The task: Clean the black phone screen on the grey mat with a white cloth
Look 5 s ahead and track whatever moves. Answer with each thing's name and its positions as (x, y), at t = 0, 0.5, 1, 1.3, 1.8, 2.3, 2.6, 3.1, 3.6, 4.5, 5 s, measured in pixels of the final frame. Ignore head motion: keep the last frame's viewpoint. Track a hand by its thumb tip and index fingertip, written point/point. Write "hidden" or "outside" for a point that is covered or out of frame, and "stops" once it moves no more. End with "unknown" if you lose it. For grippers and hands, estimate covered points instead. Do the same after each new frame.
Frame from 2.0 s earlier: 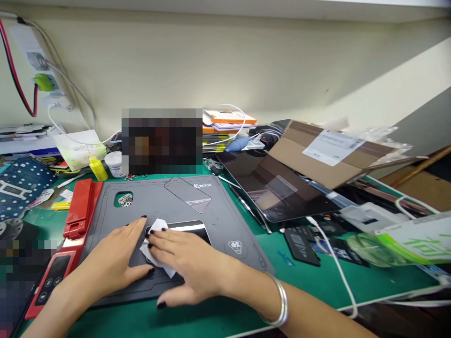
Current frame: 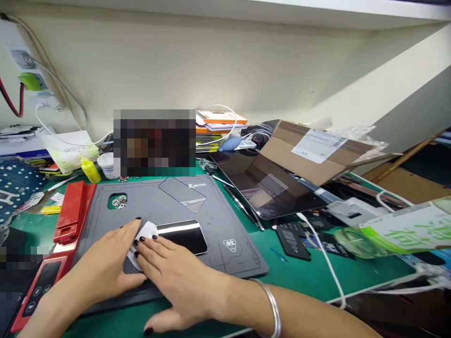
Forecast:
white cleaning cloth: (143, 240) (149, 238) (151, 236) (150, 237) (146, 242) (147, 238) (153, 245) (154, 244) (155, 235) (155, 238) (149, 244)
right hand: (148, 321)/(140, 248) (146, 313)/(143, 244) (149, 309)/(145, 242) (148, 314)/(144, 245) (146, 329)/(145, 248) (140, 328)/(143, 250) (140, 324)/(146, 253) (142, 313)/(146, 249) (146, 301)/(145, 246) (145, 308)/(144, 249) (144, 324)/(140, 256)

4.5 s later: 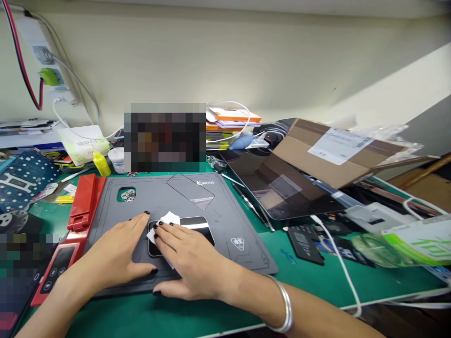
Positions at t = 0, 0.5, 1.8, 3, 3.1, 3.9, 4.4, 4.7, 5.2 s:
white cleaning cloth: (163, 230) (157, 235) (185, 237) (158, 229) (154, 235) (154, 236) (176, 226) (198, 230) (155, 231)
right hand: (153, 294)/(152, 240) (151, 309)/(148, 247) (157, 295)/(169, 239) (151, 314)/(148, 241) (150, 315)/(145, 244) (151, 315)/(146, 247) (161, 298)/(169, 230) (185, 303)/(189, 233) (138, 325)/(146, 237)

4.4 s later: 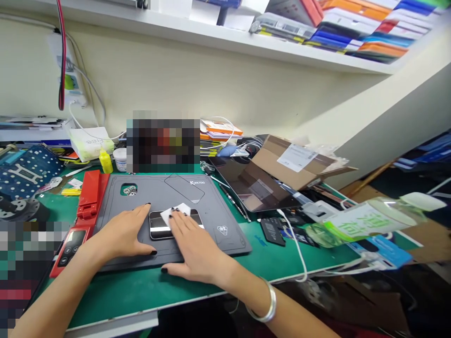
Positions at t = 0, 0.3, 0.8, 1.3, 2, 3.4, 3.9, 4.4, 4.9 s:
white cleaning cloth: (175, 215) (193, 219) (158, 219) (177, 219) (156, 222) (158, 222) (155, 222) (167, 219) (154, 218)
left hand: (149, 247)/(149, 207) (151, 248)/(150, 207) (146, 242)/(149, 207) (150, 236)/(152, 214) (149, 239)/(155, 213) (149, 246)/(155, 212) (149, 246)/(156, 212) (149, 249)/(151, 210) (146, 243)/(154, 210)
right hand: (163, 273)/(169, 219) (182, 277)/(185, 222) (145, 292)/(150, 224) (169, 291)/(169, 226) (155, 298)/(150, 231) (151, 299)/(150, 232) (162, 296)/(150, 234) (175, 278)/(160, 228) (159, 283)/(150, 230)

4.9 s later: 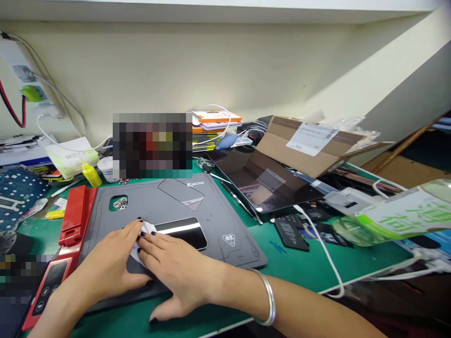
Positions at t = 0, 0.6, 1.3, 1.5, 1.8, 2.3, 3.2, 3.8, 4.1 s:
white cleaning cloth: (144, 238) (175, 229) (144, 236) (170, 227) (190, 227) (147, 240) (183, 227) (147, 243) (142, 242)
left hand: (138, 269)/(145, 226) (142, 273)/(144, 225) (141, 276)/(144, 227) (142, 278)/(143, 223) stops
right hand: (153, 323)/(140, 254) (176, 305)/(168, 237) (147, 333)/(141, 247) (170, 313)/(163, 235) (191, 311)/(182, 233) outside/(145, 253) (183, 312)/(177, 232) outside/(143, 253) outside/(137, 250)

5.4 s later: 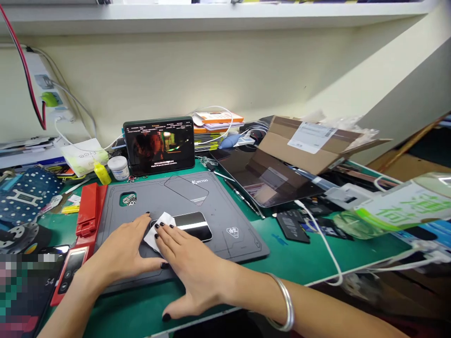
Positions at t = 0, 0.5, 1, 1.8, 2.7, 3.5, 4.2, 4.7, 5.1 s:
white cleaning cloth: (159, 231) (160, 228) (157, 229) (154, 235) (174, 220) (157, 233) (173, 223) (180, 238) (192, 227)
right hand: (166, 320)/(155, 240) (168, 316)/(155, 239) (163, 310)/(153, 238) (154, 318)/(149, 243) (166, 296)/(166, 228) (154, 317)/(151, 238) (169, 306)/(165, 236) (189, 312)/(177, 239) (195, 299)/(184, 235)

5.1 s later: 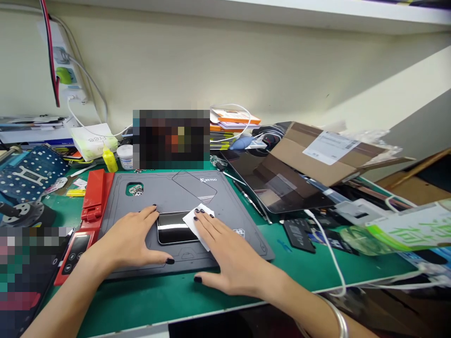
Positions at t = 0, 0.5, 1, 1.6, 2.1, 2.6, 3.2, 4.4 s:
white cleaning cloth: (199, 223) (196, 227) (191, 228) (163, 234) (162, 227) (178, 231) (256, 183) (248, 196)
left hand: (169, 258)/(159, 214) (168, 257)/(159, 214) (168, 258)/(159, 214) (168, 257)/(159, 215) (168, 253)/(160, 214) (167, 245)/(161, 211) (167, 242)/(160, 211) (111, 169)/(109, 169)
right hand: (197, 293)/(189, 230) (199, 295)/(189, 231) (197, 294)/(189, 229) (167, 321)/(161, 239) (160, 303)/(156, 230) (188, 259)/(174, 242) (270, 188)/(258, 188) (199, 202)/(203, 188)

